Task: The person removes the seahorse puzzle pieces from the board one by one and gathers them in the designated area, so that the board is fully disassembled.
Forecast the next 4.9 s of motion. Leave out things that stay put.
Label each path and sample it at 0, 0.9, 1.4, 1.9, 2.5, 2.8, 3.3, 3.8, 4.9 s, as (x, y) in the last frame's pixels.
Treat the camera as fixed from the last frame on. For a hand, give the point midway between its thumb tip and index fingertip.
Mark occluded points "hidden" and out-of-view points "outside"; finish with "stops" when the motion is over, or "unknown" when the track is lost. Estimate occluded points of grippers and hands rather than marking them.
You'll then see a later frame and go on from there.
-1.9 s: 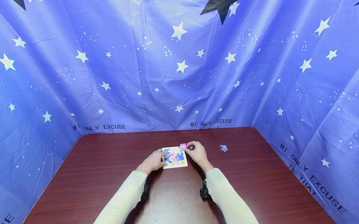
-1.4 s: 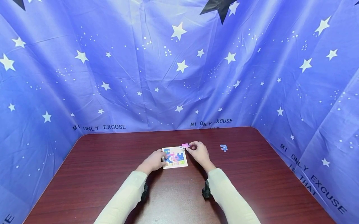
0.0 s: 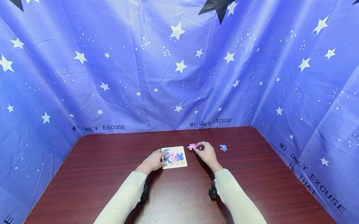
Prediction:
pink puzzle piece: (192, 146) (198, 145) (201, 145) (203, 146) (206, 146) (207, 147) (209, 147) (212, 148) (215, 148)
right hand: (198, 148) (204, 148) (207, 147) (210, 148) (212, 148) (214, 149) (215, 150) (218, 150) (221, 149)

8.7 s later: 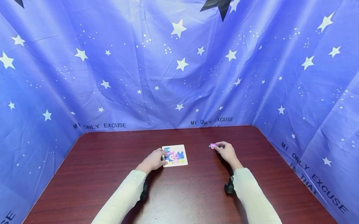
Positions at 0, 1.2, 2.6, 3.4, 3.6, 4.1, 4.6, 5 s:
right hand: (218, 146) (188, 148) (171, 152) stops

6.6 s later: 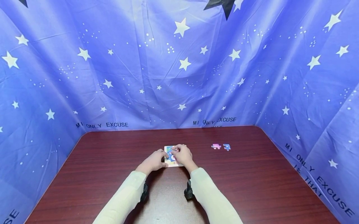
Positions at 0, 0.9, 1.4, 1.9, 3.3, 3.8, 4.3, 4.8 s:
teal and blue puzzle piece: (169, 149) (170, 148) (172, 147) (175, 147) (188, 147) (192, 147) (195, 147) (199, 147)
right hand: (174, 151) (175, 150) (177, 149) (181, 148) (193, 149) (197, 149) (201, 149) (205, 149)

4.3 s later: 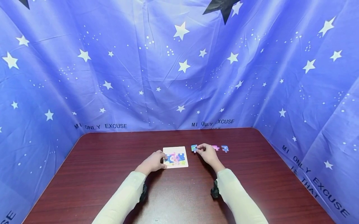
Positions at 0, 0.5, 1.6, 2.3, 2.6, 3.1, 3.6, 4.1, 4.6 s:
teal and blue puzzle piece: (194, 148) (198, 148) (201, 148) stops
right hand: (199, 150) (203, 150) (207, 150) stops

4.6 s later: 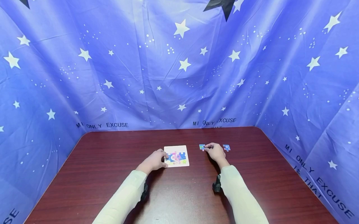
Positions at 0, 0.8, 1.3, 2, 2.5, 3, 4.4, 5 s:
right hand: (208, 148) (207, 148) (204, 148) (193, 152) (189, 154) (187, 156) stops

